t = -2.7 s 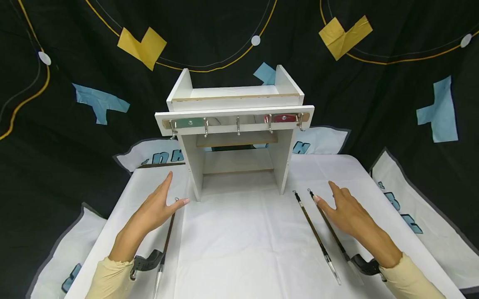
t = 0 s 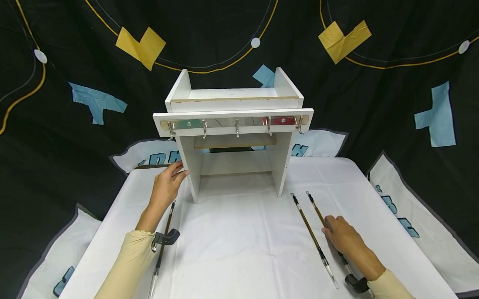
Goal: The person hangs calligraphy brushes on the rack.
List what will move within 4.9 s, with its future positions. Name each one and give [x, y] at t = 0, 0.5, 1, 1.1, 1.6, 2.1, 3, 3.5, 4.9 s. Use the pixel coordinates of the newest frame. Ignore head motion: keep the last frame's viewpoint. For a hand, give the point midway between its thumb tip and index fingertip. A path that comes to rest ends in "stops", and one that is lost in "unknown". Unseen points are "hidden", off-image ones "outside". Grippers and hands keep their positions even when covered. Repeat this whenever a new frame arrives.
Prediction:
brown-handled calligraphy brush: [331, 235] [331, 235] [335, 226] [337, 219] [337, 203] [324, 193] [292, 188] [283, 189] [277, 189]
right hand: [318, 223] [317, 224] [322, 216] [323, 211] [326, 191] [315, 185] [284, 183] [275, 183] [268, 182]

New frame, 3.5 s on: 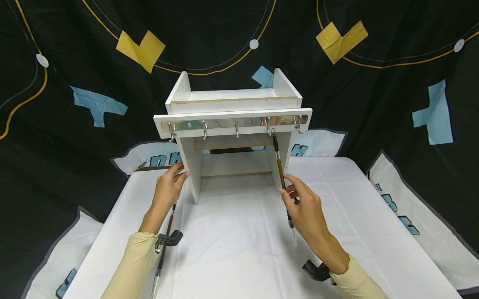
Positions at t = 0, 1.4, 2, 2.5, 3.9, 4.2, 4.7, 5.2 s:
brown-handled calligraphy brush: [284, 188] [278, 188] [274, 186] [270, 178] [266, 172] stops
right hand: [275, 182] [268, 181] [265, 182] [261, 178] [256, 173] [257, 173] [260, 174] [274, 180]

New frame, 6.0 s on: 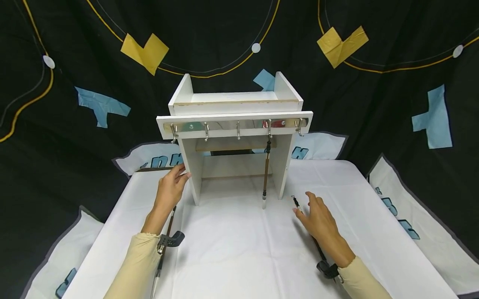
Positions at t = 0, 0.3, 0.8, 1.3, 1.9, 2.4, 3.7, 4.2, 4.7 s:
right hand: [294, 200] [297, 209] [299, 217] [299, 220] [300, 221] [301, 221] [303, 225] [305, 218] [312, 205]

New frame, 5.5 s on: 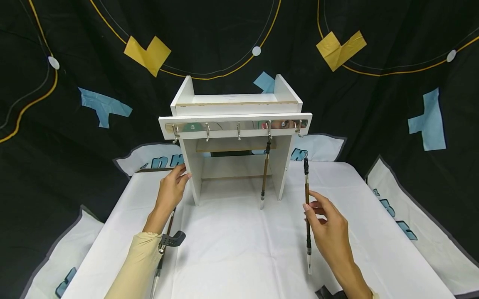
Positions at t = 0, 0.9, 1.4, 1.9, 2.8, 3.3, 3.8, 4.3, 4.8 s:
brown calligraphy brush with white band: [308, 214] [270, 197] [257, 194] [253, 194] [251, 192] [250, 188] [247, 183] [244, 178] [242, 176]
right hand: [300, 198] [262, 188] [248, 183] [244, 181] [242, 180] [241, 179] [239, 178] [237, 175] [236, 173]

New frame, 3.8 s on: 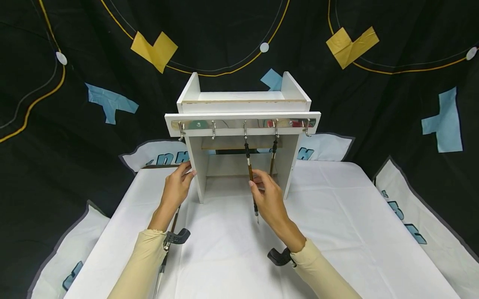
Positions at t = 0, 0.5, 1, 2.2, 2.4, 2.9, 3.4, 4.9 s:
brown calligraphy brush with white band: [252, 182] [249, 177] [248, 175] stops
left hand: [189, 166] [189, 166] [190, 166] [189, 166] [189, 166] [190, 166] [190, 166] [179, 190]
right hand: [244, 176] [242, 174] [241, 172] [241, 173] [243, 174] [274, 174] [291, 164] [286, 162]

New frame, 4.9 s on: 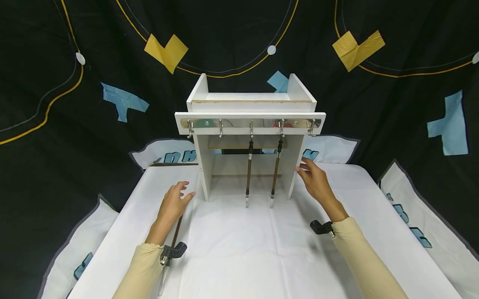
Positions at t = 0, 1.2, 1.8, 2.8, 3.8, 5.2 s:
reddish-brown calligraphy brush: [173, 244] [173, 244] [173, 245] [170, 240] [183, 215] [206, 190]
left hand: [186, 187] [177, 220] [178, 223] [172, 215] [184, 193] [208, 174]

